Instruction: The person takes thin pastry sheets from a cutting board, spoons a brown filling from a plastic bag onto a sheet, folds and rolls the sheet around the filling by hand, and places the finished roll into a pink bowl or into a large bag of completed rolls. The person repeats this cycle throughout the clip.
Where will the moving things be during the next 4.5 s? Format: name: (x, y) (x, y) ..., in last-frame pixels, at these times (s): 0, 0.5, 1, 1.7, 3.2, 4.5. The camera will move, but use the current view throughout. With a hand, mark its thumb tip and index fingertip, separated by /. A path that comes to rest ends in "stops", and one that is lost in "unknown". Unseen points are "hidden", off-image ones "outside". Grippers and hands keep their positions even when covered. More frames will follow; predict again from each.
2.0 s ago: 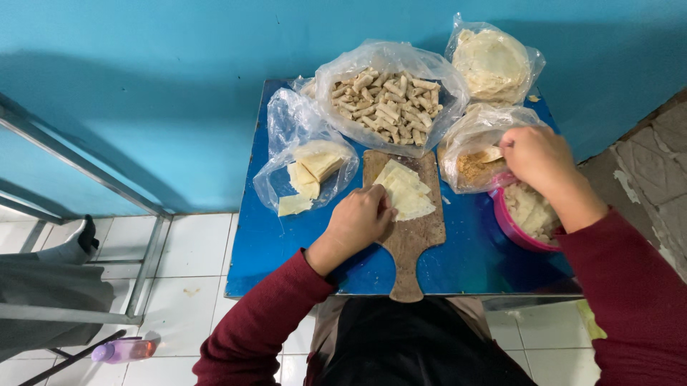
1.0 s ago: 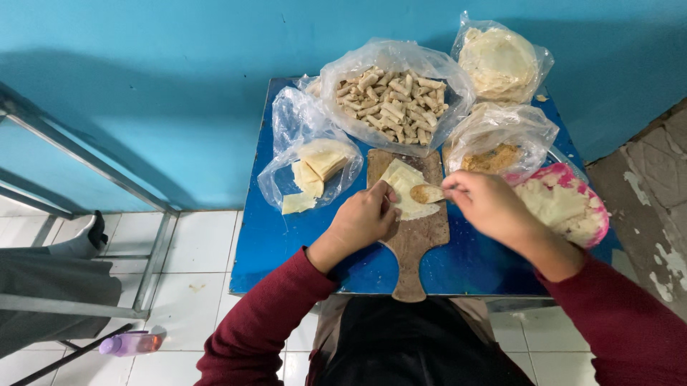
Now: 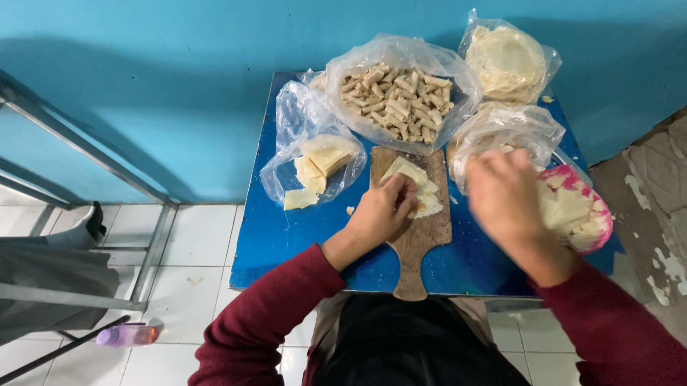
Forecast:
white plastic spoon: (476, 173) (514, 157) stops
right hand: (475, 173)/(472, 171) (430, 206)/(433, 197) (431, 192)/(428, 186) (426, 212)/(420, 204) (413, 203)/(418, 196) (415, 195)/(415, 191)

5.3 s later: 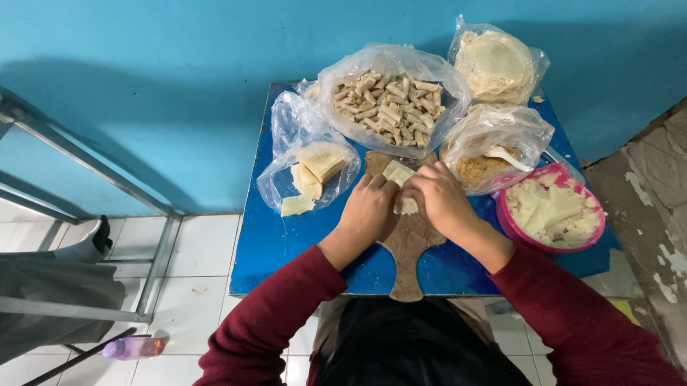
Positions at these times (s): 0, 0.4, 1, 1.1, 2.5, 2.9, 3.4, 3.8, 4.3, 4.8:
white plastic spoon: (507, 158) (507, 158) (507, 158) (507, 158) (498, 150) (505, 153) (450, 179) (417, 196) (510, 152) (485, 162)
thin pale pastry sheet: (407, 205) (407, 205) (407, 205) (407, 205) (404, 187) stops
right hand: (410, 191)/(408, 187) (406, 188)/(408, 186) (405, 183)/(405, 177) (405, 175)/(407, 169) (514, 141)/(519, 153) (529, 148)/(522, 158) (470, 175)/(468, 172) (441, 213)/(432, 198) (528, 152)/(530, 143) (424, 200)/(431, 197)

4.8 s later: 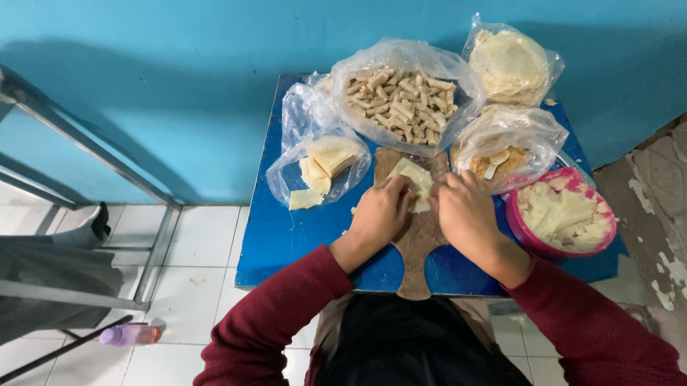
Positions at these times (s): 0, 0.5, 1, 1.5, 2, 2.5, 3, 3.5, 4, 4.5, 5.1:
thin pale pastry sheet: (413, 183) (411, 182) (411, 180) (409, 180) (411, 177) (410, 176) (409, 176) (408, 173) (407, 171) (406, 169) (412, 167)
left hand: (410, 192)/(407, 187) (409, 201)/(410, 189) (409, 199)/(406, 195) (415, 219)/(404, 199) (406, 191)/(400, 185) (404, 193)/(404, 191) (404, 194)/(400, 189) (397, 192)/(399, 185) (398, 188)/(400, 182) (398, 183)/(397, 182) (396, 181)/(385, 172)
right hand: (431, 199)/(437, 196) (424, 195)/(425, 179) (425, 203)/(418, 190) (421, 200)/(425, 198) (417, 193)/(423, 186) (420, 190)/(420, 187) (416, 202)/(418, 187) (415, 187)/(418, 182) (413, 184)/(417, 181) (405, 183)/(413, 178) (410, 179)/(409, 171)

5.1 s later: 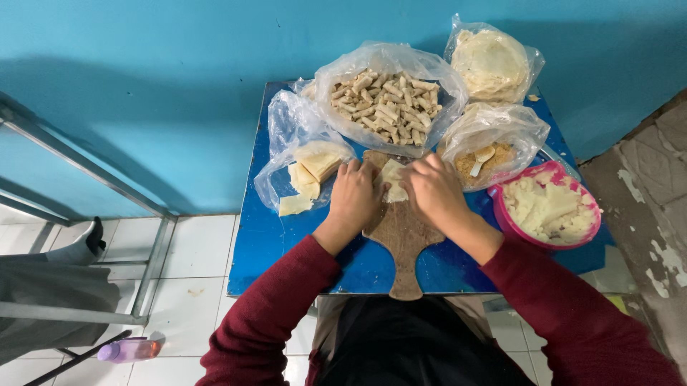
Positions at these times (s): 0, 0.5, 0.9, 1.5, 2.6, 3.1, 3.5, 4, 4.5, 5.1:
white plastic spoon: (481, 159) (481, 159) hidden hidden (500, 155) (498, 156) (507, 154) (436, 196) (433, 197) (490, 160)
thin pale pastry sheet: (395, 188) (395, 188) (405, 182) (415, 203) stops
left hand: (387, 182)/(376, 174) (392, 180)/(383, 176) (393, 180)/(392, 160) (398, 200)/(403, 175) (391, 215)/(379, 213) (392, 214)/(380, 208) (387, 211)/(385, 200) (387, 209)/(386, 198) (391, 209)/(388, 195) (402, 210)/(407, 192)
right hand: (401, 180)/(400, 172) (408, 176)/(401, 178) (447, 138)/(442, 119) (486, 169)/(464, 169) (509, 135)/(510, 141) (514, 141)/(513, 143) (533, 136)/(528, 140) (457, 179)/(455, 180) (455, 213)/(449, 214) (434, 212)/(440, 206)

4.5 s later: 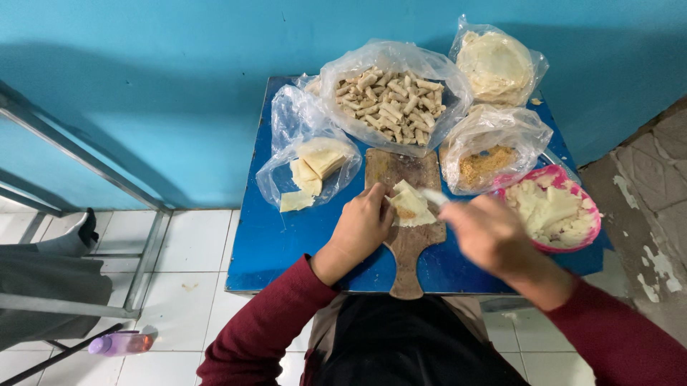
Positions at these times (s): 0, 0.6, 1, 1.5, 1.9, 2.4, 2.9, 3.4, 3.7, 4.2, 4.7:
white plastic spoon: (434, 197) (491, 161) stops
thin pale pastry sheet: (410, 206) (412, 204) (409, 202) (407, 199) (408, 200) (405, 195) (406, 191) (404, 190) stops
left hand: (390, 208)/(388, 194) (402, 209)/(408, 192) (403, 214)/(406, 192) (400, 216)/(407, 200) (401, 212)/(403, 209) (401, 212)/(399, 205) (395, 213)/(396, 204) (394, 197)/(397, 195) (392, 208)/(396, 198) (393, 207)/(398, 195) (392, 197)/(396, 189)
right hand: (455, 214)/(449, 214) (433, 212)/(440, 207) (421, 210)/(426, 207) (428, 202)/(422, 193) (419, 227)/(417, 218) (415, 213)/(421, 212) (410, 216)/(412, 207) (413, 203)/(412, 196) (408, 206)/(410, 201) (410, 195)/(411, 192) (414, 200)/(408, 191)

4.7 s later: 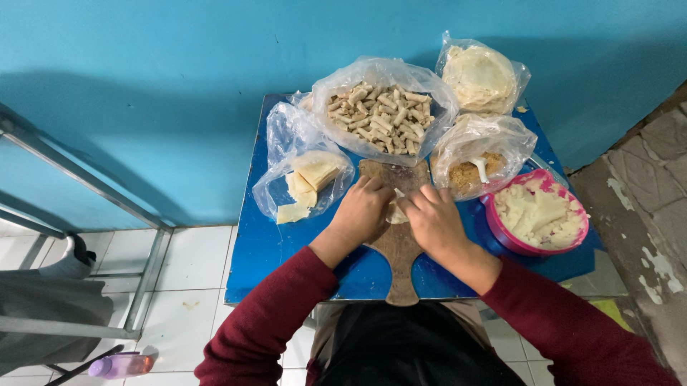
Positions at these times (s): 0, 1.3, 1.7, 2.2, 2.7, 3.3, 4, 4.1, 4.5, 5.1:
white plastic spoon: (481, 167) hidden (482, 162) (488, 163) (493, 165) (426, 204) (494, 166) (499, 166) (493, 167) (417, 208)
left hand: (388, 207)/(391, 199) (394, 211)/(380, 211) (394, 204)/(388, 201) (398, 213)/(403, 184) (389, 211)/(389, 175) (384, 211)/(381, 187) (390, 214)/(393, 188) stops
right hand: (409, 209)/(403, 201) (452, 141)/(452, 138) (476, 186)/(480, 173) (509, 159)/(499, 160) (522, 160)/(513, 159) (449, 199)/(442, 196) (513, 175)/(510, 175) (515, 172)/(513, 172) (520, 165)/(511, 164) (451, 216)/(438, 208)

